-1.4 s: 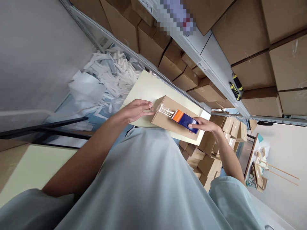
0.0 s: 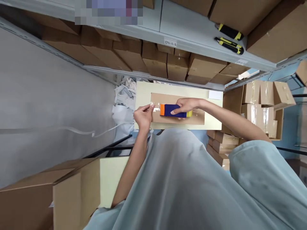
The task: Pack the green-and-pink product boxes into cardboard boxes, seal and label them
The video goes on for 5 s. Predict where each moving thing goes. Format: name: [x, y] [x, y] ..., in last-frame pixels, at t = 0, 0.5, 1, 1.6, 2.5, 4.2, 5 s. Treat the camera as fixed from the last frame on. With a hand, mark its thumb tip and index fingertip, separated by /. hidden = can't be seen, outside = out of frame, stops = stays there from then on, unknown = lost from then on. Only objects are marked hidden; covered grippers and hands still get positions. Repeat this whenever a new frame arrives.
orange and blue tape dispenser: [175, 111] [203, 110] [229, 114] [222, 113] [216, 73] [189, 23] [189, 23]
left hand: [153, 105]/[151, 106] [153, 106]/[149, 106] [155, 107]/[152, 105] [159, 107]/[156, 106] [211, 89]/[215, 79] [167, 99]/[157, 94] [166, 98]/[152, 88]
right hand: [170, 118]/[180, 118] [204, 112]/[212, 113] [240, 99]/[248, 112] [221, 117]/[227, 119] [218, 83]/[221, 79] [209, 99]/[209, 97] unknown

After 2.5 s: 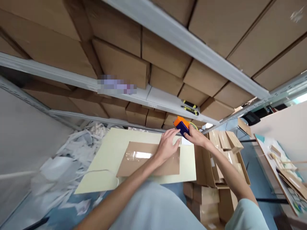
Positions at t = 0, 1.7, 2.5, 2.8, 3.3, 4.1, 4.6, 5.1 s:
orange and blue tape dispenser: [183, 127] [166, 100] stops
flat brown cardboard box: [149, 159] [153, 159] [155, 159] [153, 159] [153, 159] [153, 161] [155, 158] [158, 157]
left hand: [178, 138]/[180, 131] [142, 148]/[132, 143] [140, 147]/[129, 138] [157, 145]/[154, 135] [158, 144]/[155, 137] [120, 143]/[120, 147] [123, 142]/[134, 148] [135, 160]/[132, 157]
right hand: [184, 133]/[186, 130] [180, 145]/[182, 143] unknown

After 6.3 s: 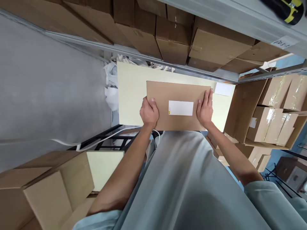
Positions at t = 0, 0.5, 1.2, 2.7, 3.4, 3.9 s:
white label with yellow corner: [223, 89] [223, 89] [223, 89] [224, 89] [218, 87] [212, 86]
left hand: [152, 99]/[151, 98] [152, 99]/[151, 98] [153, 98]/[149, 96] [208, 110]/[210, 97] [221, 81]/[222, 85] unknown
right hand: [200, 101]/[207, 89] [201, 101]/[207, 89] [201, 100]/[206, 88] [235, 92]/[229, 90] [220, 95]/[220, 83] [217, 95]/[215, 83]

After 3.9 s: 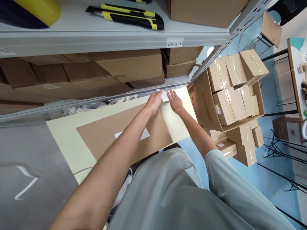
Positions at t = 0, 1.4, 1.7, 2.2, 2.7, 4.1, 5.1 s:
white label with yellow corner: [166, 96] [163, 97] [163, 98] [150, 101] [121, 177] outside outside
right hand: [174, 101]/[167, 92] [172, 102]/[167, 93] [172, 102]/[167, 92] [171, 105]/[170, 93] [145, 166]/[145, 149] outside/[113, 187] [94, 225]/[103, 219]

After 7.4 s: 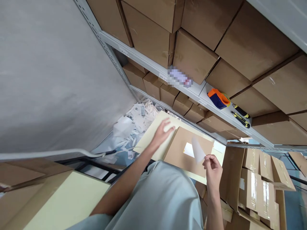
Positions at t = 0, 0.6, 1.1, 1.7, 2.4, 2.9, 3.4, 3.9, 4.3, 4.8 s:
white label with yellow corner: [198, 149] [201, 158] [206, 168] [208, 172] [208, 166] [205, 170] [210, 173] [203, 165] [196, 152] [194, 150]
left hand: [175, 127]/[171, 119] [201, 164]/[195, 163] [204, 173]/[197, 172] [205, 177]/[200, 176] [206, 172]/[201, 172] [204, 172]/[201, 170] [206, 177]/[202, 176] [203, 169]/[199, 170] [197, 156]/[194, 160] [196, 155]/[193, 158]
right hand: [206, 156]/[204, 160] [202, 177]/[199, 176] [216, 173]/[214, 172] [216, 178]/[215, 178] [215, 169]/[213, 168] [209, 187]/[209, 189] [219, 174]/[218, 177] [212, 164]/[212, 166] [200, 147]/[201, 149] [200, 145]/[199, 148]

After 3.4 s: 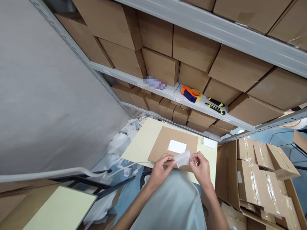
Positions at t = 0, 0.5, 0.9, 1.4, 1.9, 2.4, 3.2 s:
white label with yellow corner: [182, 159] [181, 157] [178, 148] stops
left hand: [176, 161]/[175, 164] [180, 160]/[180, 163] [179, 151]/[177, 156] stops
right hand: [191, 159]/[191, 162] [188, 153]/[190, 155] [182, 142]/[183, 144] [183, 142]/[183, 144] [183, 141]/[183, 144] [183, 141]/[182, 144] [185, 142]/[184, 143]

